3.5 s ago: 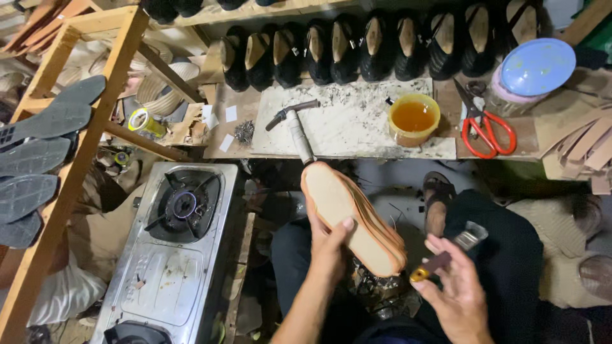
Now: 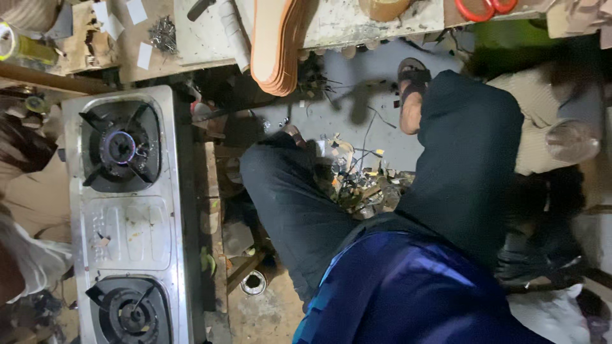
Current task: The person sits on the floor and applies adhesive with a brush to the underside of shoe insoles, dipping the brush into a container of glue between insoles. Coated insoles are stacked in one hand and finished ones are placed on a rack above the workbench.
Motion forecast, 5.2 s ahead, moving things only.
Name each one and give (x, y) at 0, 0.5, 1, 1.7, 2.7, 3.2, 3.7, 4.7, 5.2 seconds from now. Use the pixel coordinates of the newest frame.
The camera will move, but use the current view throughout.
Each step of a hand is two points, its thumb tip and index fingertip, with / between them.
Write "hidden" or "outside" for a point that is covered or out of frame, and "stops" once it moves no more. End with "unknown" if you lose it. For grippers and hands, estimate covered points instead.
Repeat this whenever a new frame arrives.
glue brush with maroon and yellow handle: hidden (535, 170) (437, 130) (439, 128) (414, 28) outside outside (338, 140) (391, 76)
smaller stack of tan orange-edged insoles: hidden hidden hidden outside (328, 166) (314, 165) (299, 175) (315, 147) (281, 151)
tan orange-edged insole: hidden hidden hidden hidden (332, 165) (324, 164) (309, 174) (325, 144) (292, 151)

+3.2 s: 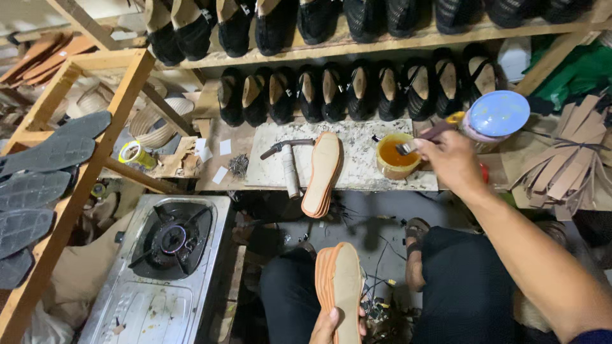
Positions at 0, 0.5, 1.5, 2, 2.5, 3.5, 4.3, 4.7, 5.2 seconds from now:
glue brush with maroon and yellow handle: (428, 135) (430, 129) (368, 273) (408, 229) (416, 146) (386, 248) (419, 237) (384, 250) (371, 314)
smaller stack of tan orange-edged insoles: (338, 291) (324, 300) (345, 275) (316, 275) (327, 295) (347, 287) (340, 275) (346, 283) (329, 265)
tan orange-edged insole: (347, 291) (334, 299) (353, 273) (325, 276) (336, 297) (356, 288) (350, 274) (357, 283) (338, 265)
left hand: (332, 308)/(349, 293) (324, 305)/(335, 288) (322, 268)/(355, 262) (314, 279)/(333, 267) (324, 296)/(340, 286) (341, 291)/(355, 275) (338, 285)/(342, 258) (343, 289)/(348, 264) (326, 268)/(338, 252)
right hand: (417, 142)/(420, 138) (422, 141)/(428, 139) (364, 288)/(363, 280) (399, 245)/(398, 238) (409, 150)/(417, 148) (380, 262)/(377, 259) (401, 247)/(400, 241) (377, 262)/(376, 254) (372, 325)/(356, 310)

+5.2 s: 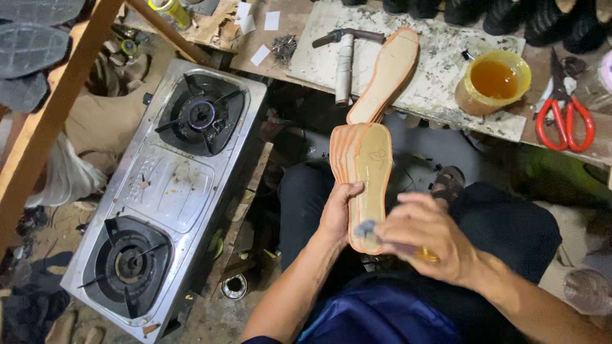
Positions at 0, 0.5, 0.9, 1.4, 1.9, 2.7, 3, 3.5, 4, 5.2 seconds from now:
glue brush with maroon and yellow handle: (397, 244) (411, 258) (440, 197) (409, 185) (389, 180) outside outside outside (440, 27) (460, 143)
smaller stack of tan orange-edged insoles: (360, 184) (348, 179) (319, 165) (303, 166) (290, 165) (305, 173) (301, 172) (303, 172) (302, 173) (363, 214)
tan orange-edged insole: (370, 187) (355, 180) (334, 163) (332, 163) (318, 157) outside outside outside stops
tan orange-edged insole: hidden hidden hidden hidden hidden (314, 172) (311, 170) (312, 171) (311, 173) (371, 217)
left hand: (356, 187)/(372, 175) (343, 178)/(360, 167) (327, 178)/(323, 153) (326, 179)/(321, 156) (311, 174)/(306, 153) (318, 185)/(304, 168) (316, 186)/(296, 166) (318, 187)/(299, 167) (315, 186)/(302, 166) (357, 215)/(373, 200)
right hand: (393, 254)/(383, 235) (405, 267)/(397, 252) (426, 202)/(429, 186) (396, 205)/(399, 168) (377, 202)/(381, 162) outside outside outside (428, 27)/(427, 19) (439, 161)/(438, 152)

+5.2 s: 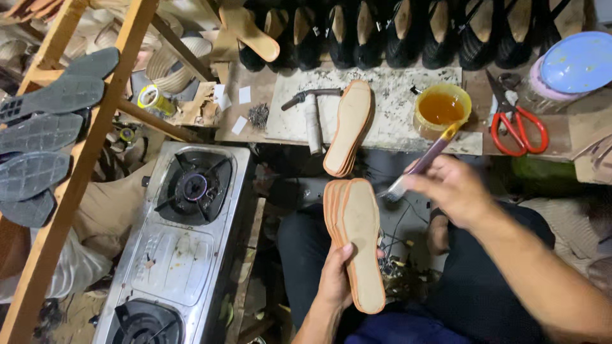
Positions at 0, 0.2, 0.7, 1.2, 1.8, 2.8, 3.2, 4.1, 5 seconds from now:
glue brush with maroon and yellow handle: (425, 161) (415, 168) (378, 235) (461, 142) (489, 88) (400, 235) (404, 282) (404, 231) (342, 28)
smaller stack of tan orange-edged insoles: (356, 244) (363, 248) (357, 236) (327, 231) (344, 249) (360, 232) (342, 219) (300, 212) (296, 230)
tan orange-edged insole: (363, 246) (370, 250) (365, 237) (335, 233) (354, 252) (368, 234) (349, 220) (329, 209) (292, 23)
left hand: (349, 246)/(363, 228) (356, 250)/(368, 229) (341, 230)/(366, 220) (320, 229)/(341, 217) (338, 247)/(355, 234) (350, 226)/(367, 213) (335, 216)/(345, 199) (323, 220)/(312, 197) (304, 231)/(306, 219)
right hand: (411, 181)/(409, 172) (394, 183)/(398, 172) (376, 252)/(375, 241) (436, 161)/(438, 156) (474, 100)/(482, 101) (393, 249)/(391, 242) (393, 294)/(387, 279) (396, 251)/(393, 217) (327, 51)/(334, 21)

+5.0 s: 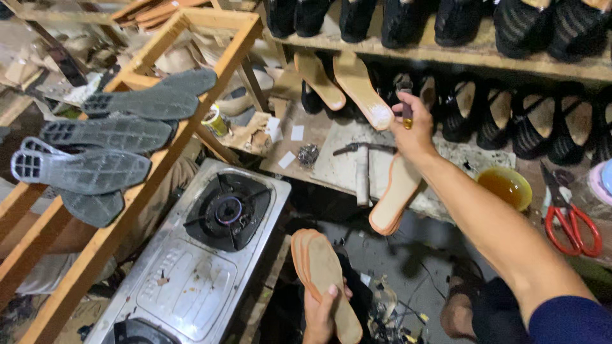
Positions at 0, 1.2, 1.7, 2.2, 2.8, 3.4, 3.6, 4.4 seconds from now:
glue brush with maroon and yellow handle: (405, 103) (483, 170) (521, 188) (535, 210) (463, 277) outside (454, 329) (480, 313)
smaller stack of tan orange-edged insoles: (324, 284) (320, 286) (371, 311) (383, 321) (409, 329) (381, 295) (384, 298) (391, 303)
tan orange-edged insole: (362, 90) (350, 89) stops
tan orange-edged insole: (332, 287) (330, 289) (379, 316) (390, 325) (417, 335) (391, 299) (392, 303) (401, 312)
left hand: (334, 288)/(334, 274) (328, 286)/(329, 275) (368, 305)/(378, 295) (375, 319)/(389, 301) (404, 336)/(413, 306) (377, 293)/(396, 282) (376, 299)/(390, 276) (387, 305)/(395, 273)
right hand: (387, 119)/(399, 95) (465, 172)/(464, 163) (505, 189)/(525, 189) (514, 219)/(517, 220) (445, 284)/(447, 276) outside outside/(434, 335) (457, 322)/(458, 308)

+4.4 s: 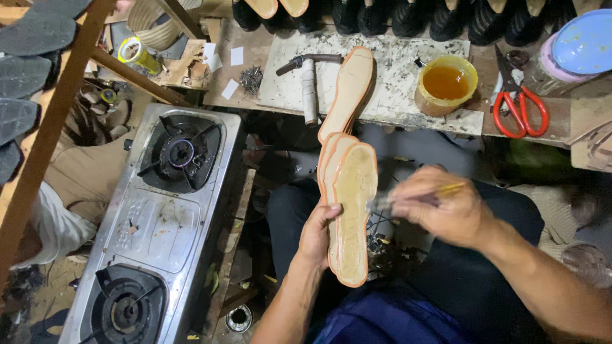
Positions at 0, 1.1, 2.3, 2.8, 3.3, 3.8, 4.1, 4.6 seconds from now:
glue brush with maroon and yellow handle: (417, 198) (386, 253) (390, 172) outside outside outside outside (397, 1)
smaller stack of tan orange-edged insoles: (344, 206) (334, 186) (289, 194) (281, 200) stops
tan orange-edged insole: (354, 213) (342, 189) (316, 168) outside outside outside outside outside
left hand: (339, 208)/(349, 179) (327, 181)/(342, 165) (285, 200)/(287, 173) (292, 203)/(286, 189) (294, 203)/(286, 189) (295, 202)/(288, 189) (296, 202)/(289, 188) (287, 203)/(292, 189)
right hand: (397, 210)/(397, 197) (372, 262)/(369, 244) (379, 201)/(378, 156) (383, 24)/outside outside (360, 2)/outside outside (389, 13)/outside

